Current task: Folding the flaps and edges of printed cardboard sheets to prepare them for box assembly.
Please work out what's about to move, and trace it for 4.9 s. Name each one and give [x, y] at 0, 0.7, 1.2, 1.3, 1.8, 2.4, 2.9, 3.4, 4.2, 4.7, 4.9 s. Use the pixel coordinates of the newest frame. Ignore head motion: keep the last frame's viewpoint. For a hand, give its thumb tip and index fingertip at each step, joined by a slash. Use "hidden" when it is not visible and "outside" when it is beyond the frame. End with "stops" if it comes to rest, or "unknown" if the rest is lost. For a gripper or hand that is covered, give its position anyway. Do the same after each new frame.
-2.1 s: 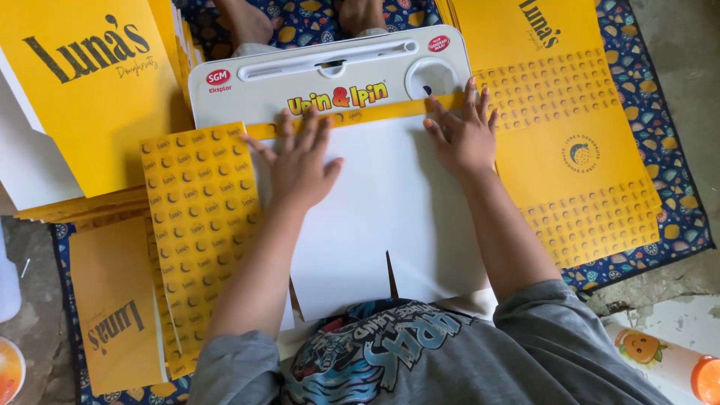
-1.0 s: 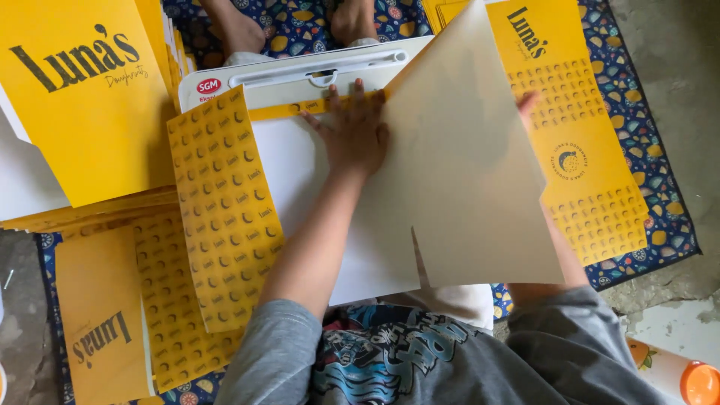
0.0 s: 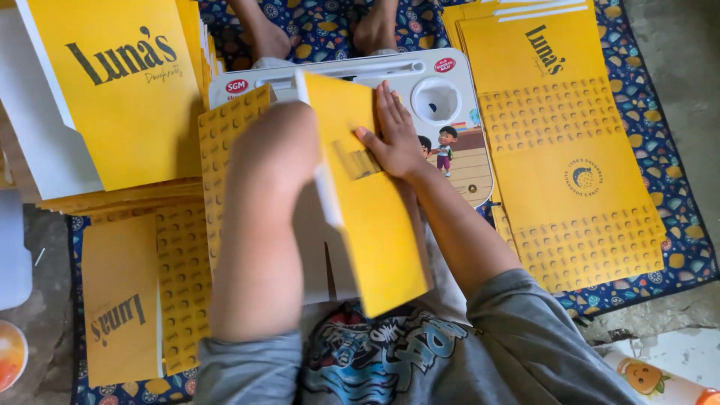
yellow printed cardboard box sheet: [328, 202] [316, 205] [321, 204] [321, 210] [318, 217] [327, 214] [327, 205] [327, 188] [340, 118] [367, 104] [359, 106]
left hand: [299, 136]/[304, 140] [280, 98]/[272, 92] [304, 111]/[293, 107] [310, 114]/[295, 111] [326, 111]/[314, 113] [329, 105]/[321, 107] [314, 92]/[305, 100] [282, 75]/[278, 86] [247, 145]/[248, 145] [345, 215]/[340, 196] [354, 213]/[358, 192]
right hand: [355, 128]/[377, 84] [339, 154]/[356, 98] [396, 95]/[404, 73] [404, 89]/[408, 81] [400, 87]/[404, 104] [404, 93]/[408, 111] [405, 110]/[406, 121] [412, 122]/[423, 137] [367, 185]/[371, 146] [371, 197]/[377, 151] [379, 188]/[379, 154]

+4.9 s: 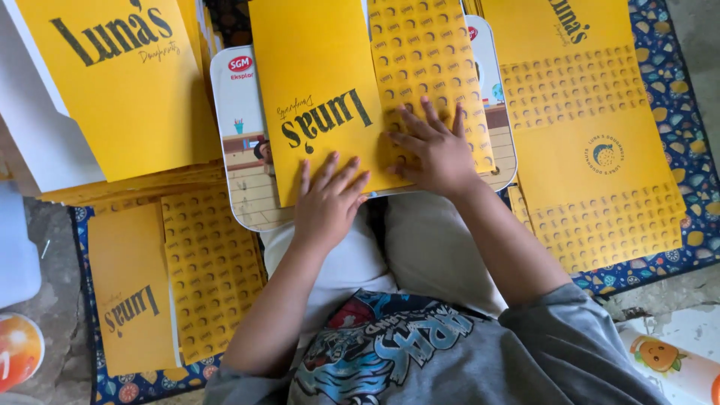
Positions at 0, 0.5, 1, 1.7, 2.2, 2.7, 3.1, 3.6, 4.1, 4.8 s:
yellow printed cardboard box sheet: [371, 81] [369, 86] [366, 85] [366, 84] [357, 85] [361, 86] [361, 89] [328, 106] [80, 317] [175, 282]
left hand: [364, 194]/[368, 174] [365, 198]/[368, 183] [322, 216]/[290, 172] [306, 217]/[290, 180] [287, 200]/[276, 186] [298, 206]/[280, 185] [307, 168]/[266, 157] [265, 169]/[225, 146] [25, 372]/outside [141, 336]/[109, 325]
right hand: [390, 169]/[391, 133] [388, 180]/[386, 161] [382, 177]/[380, 153] [384, 175]/[383, 155] [437, 144]/[448, 114] [436, 149]/[448, 125] [436, 156]/[458, 114] [401, 168]/[424, 113] [234, 316]/[216, 285] [249, 317]/[250, 287]

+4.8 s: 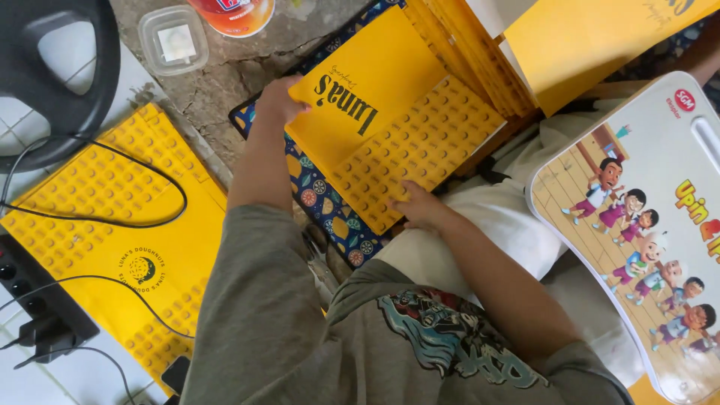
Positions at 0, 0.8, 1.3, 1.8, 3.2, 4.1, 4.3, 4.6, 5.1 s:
yellow printed cardboard box sheet: [391, 121] [386, 118] [380, 104] [382, 96] [487, 148] stops
yellow printed cardboard box sheet: outside outside outside outside outside outside outside outside [717, 385]
left hand: [304, 112]/[298, 79] [334, 113]/[305, 95] [330, 110]/[299, 94] [328, 99]/[296, 81] [655, 219]/[672, 168] [689, 374]/[707, 353] [648, 362]/[667, 337] [660, 370]/[675, 343] [658, 363]/[675, 342]
right hand: [389, 202]/[401, 183] [390, 212]/[395, 189] [355, 230]/[341, 186] [366, 254]/[371, 223] [663, 274]/outside outside outside outside outside

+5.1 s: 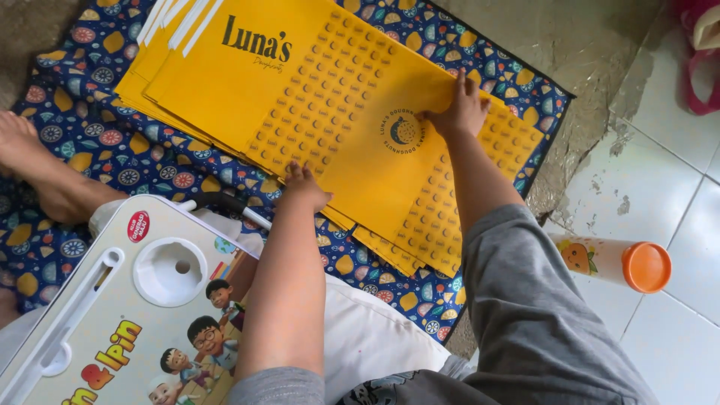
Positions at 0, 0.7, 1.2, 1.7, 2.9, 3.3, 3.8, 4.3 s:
yellow printed cardboard box sheet: [338, 101] [354, 109] outside outside outside outside outside outside
left hand: [329, 191]/[304, 164] [348, 169]/[324, 155] outside outside outside outside outside outside
right hand: [424, 114]/[463, 69] [470, 89]/[465, 83] outside outside [212, 389]/[197, 385] outside [240, 404]/[234, 388] [229, 377]/[222, 358]

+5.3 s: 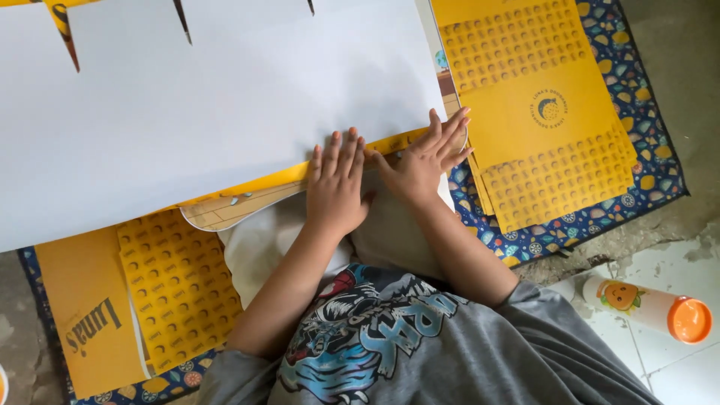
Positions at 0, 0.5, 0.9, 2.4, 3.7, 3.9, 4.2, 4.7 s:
yellow printed cardboard box sheet: [208, 101] [205, 105] [206, 101] [341, 71] [343, 66] [341, 69] [340, 64] [356, 66]
left hand: [373, 195]/[362, 140] [349, 174]/[362, 140] [347, 161]/[355, 137] [262, 195]/[254, 196] [271, 158]/[239, 119] [244, 162]/[207, 127] [247, 162]/[216, 128] [254, 165]/[220, 133]
right hand: [374, 150]/[433, 111] [424, 134]/[482, 106] [449, 124]/[458, 115] [385, 147]/[397, 140] [389, 137]/[401, 95] [396, 131]/[398, 94] [330, 141]/[349, 90] [314, 146]/[328, 95]

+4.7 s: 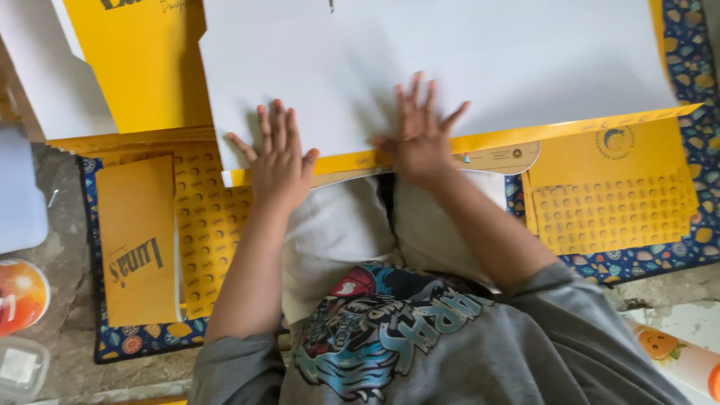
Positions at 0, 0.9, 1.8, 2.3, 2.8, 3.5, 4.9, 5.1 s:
yellow printed cardboard box sheet: [436, 62] [453, 59] [403, 64] [386, 63] [331, 72] [291, 70] [382, 52] [380, 59]
left hand: [315, 145]/[287, 108] [304, 191]/[288, 135] [341, 172]/[339, 132] [357, 178]/[334, 128] [374, 174]/[382, 140] [389, 165]/[394, 135] [345, 166]/[343, 148] [344, 171]/[343, 154]
right hand: [375, 136]/[401, 87] [327, 158]/[333, 105] [360, 148]/[380, 99] [455, 138]/[500, 94] [503, 120]/[562, 91] [525, 139]/[579, 132] [501, 171]/[512, 154] [502, 175]/[498, 167]

